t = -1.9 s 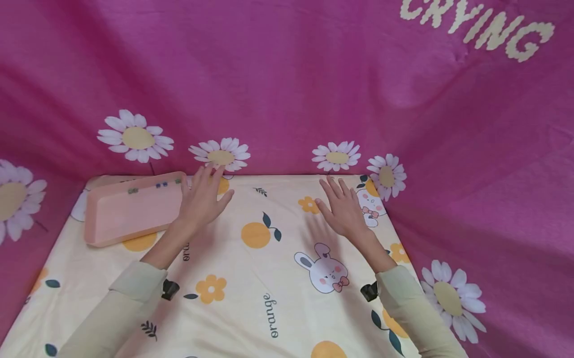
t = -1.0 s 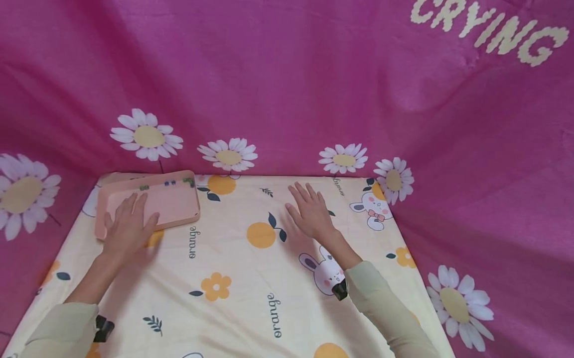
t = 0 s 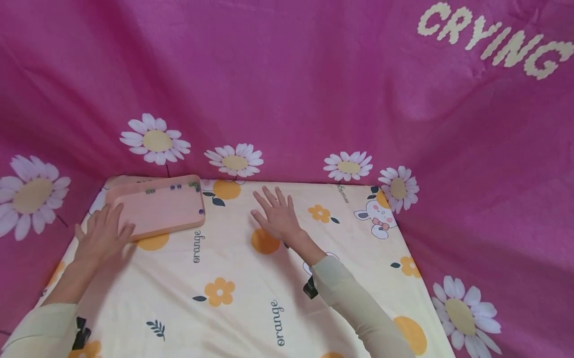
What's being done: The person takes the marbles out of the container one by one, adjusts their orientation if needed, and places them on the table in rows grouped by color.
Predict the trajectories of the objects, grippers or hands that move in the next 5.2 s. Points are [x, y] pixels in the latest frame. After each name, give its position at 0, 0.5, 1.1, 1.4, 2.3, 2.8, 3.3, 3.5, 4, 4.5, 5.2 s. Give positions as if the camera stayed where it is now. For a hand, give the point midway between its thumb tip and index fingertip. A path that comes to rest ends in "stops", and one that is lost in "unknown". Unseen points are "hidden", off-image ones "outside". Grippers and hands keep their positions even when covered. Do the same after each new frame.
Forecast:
pink plastic tray: [154, 209] [154, 209] [154, 209] [154, 209] [154, 209] [154, 209] [152, 210] [152, 209] [153, 210] [163, 209] [179, 210]
green glass marble: [153, 191] [153, 191] [153, 191] [153, 191] [153, 191] [153, 191] [153, 191] [153, 191] [153, 191] [164, 190] [183, 190]
left hand: [138, 212] [135, 215] [126, 217] [118, 221] [118, 221] [117, 221] [116, 220] [115, 219] [117, 220] [127, 217] [144, 217]
right hand: [259, 201] [243, 198] [228, 199] [223, 202] [213, 203] unknown

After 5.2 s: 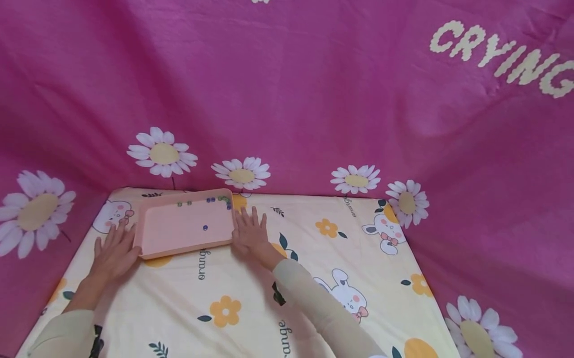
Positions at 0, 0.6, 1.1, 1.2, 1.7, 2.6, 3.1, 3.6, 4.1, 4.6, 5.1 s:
pink plastic tray: [186, 224] [209, 223] [226, 225] [230, 226] [246, 237] [269, 259] [273, 266] stops
green glass marble: [189, 203] [212, 202] [228, 204] [233, 205] [248, 214] [270, 234] [270, 241] [272, 242] stops
green glass marble: hidden [241, 200] [258, 202] [261, 203] [279, 214] [294, 234] [290, 241] stops
left hand: [149, 230] [172, 228] [189, 230] [192, 231] [208, 240] [232, 262] unknown
right hand: [240, 217] [262, 217] [279, 222] [283, 224] [298, 236] [320, 259] [325, 268] [323, 266] [320, 261] [320, 261] unknown

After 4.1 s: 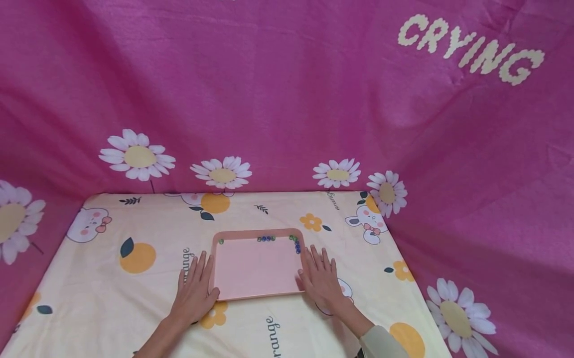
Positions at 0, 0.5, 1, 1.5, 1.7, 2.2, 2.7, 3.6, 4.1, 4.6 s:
green glass marble: [259, 239] [259, 239] [259, 239] [259, 239] [259, 239] [259, 238] [260, 239] [286, 306] [287, 310] [289, 311]
left hand: [222, 267] [230, 249] [252, 243] [261, 235] [263, 235] [264, 235] [266, 236] [293, 300] [293, 303] [295, 307]

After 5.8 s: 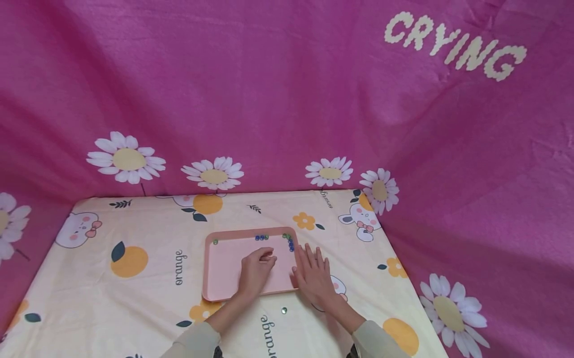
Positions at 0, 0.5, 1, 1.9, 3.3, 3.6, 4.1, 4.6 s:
green glass marble: [266, 238] [266, 238] [267, 238] [268, 237] [276, 293] [275, 306] [274, 313] [274, 313]
left hand: [279, 250] [274, 239] [275, 236] [274, 236] [283, 290] [282, 302] [282, 308] [281, 309]

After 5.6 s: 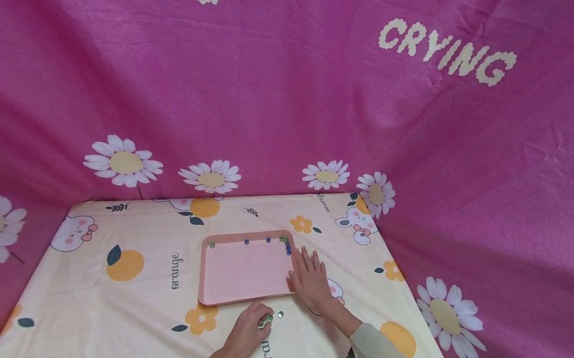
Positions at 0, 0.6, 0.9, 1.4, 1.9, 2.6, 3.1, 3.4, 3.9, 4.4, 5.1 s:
green glass marble: [282, 239] [282, 239] [282, 239] [282, 239] [282, 239] [282, 239] [282, 239] [282, 239] [282, 239] [280, 242] [274, 281]
left hand: [277, 312] [284, 273] [284, 253] [283, 244] [283, 239] [284, 236] [284, 237] [286, 237] [286, 236] [286, 240] [281, 275]

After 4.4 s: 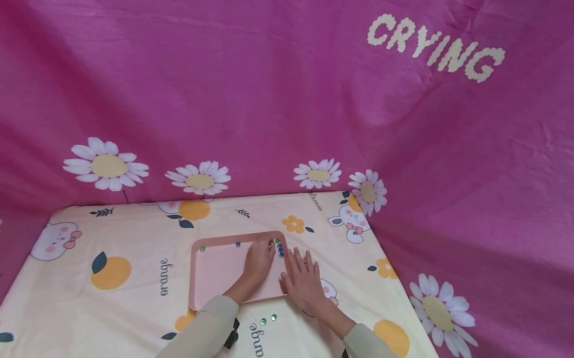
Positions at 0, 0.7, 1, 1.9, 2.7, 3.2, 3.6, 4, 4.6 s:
green glass marble: [272, 244] [266, 283] [254, 316] [246, 329] stops
left hand: [278, 241] [273, 278] [263, 310] [255, 324] [256, 320] [265, 267] [275, 251] [276, 239] [280, 234]

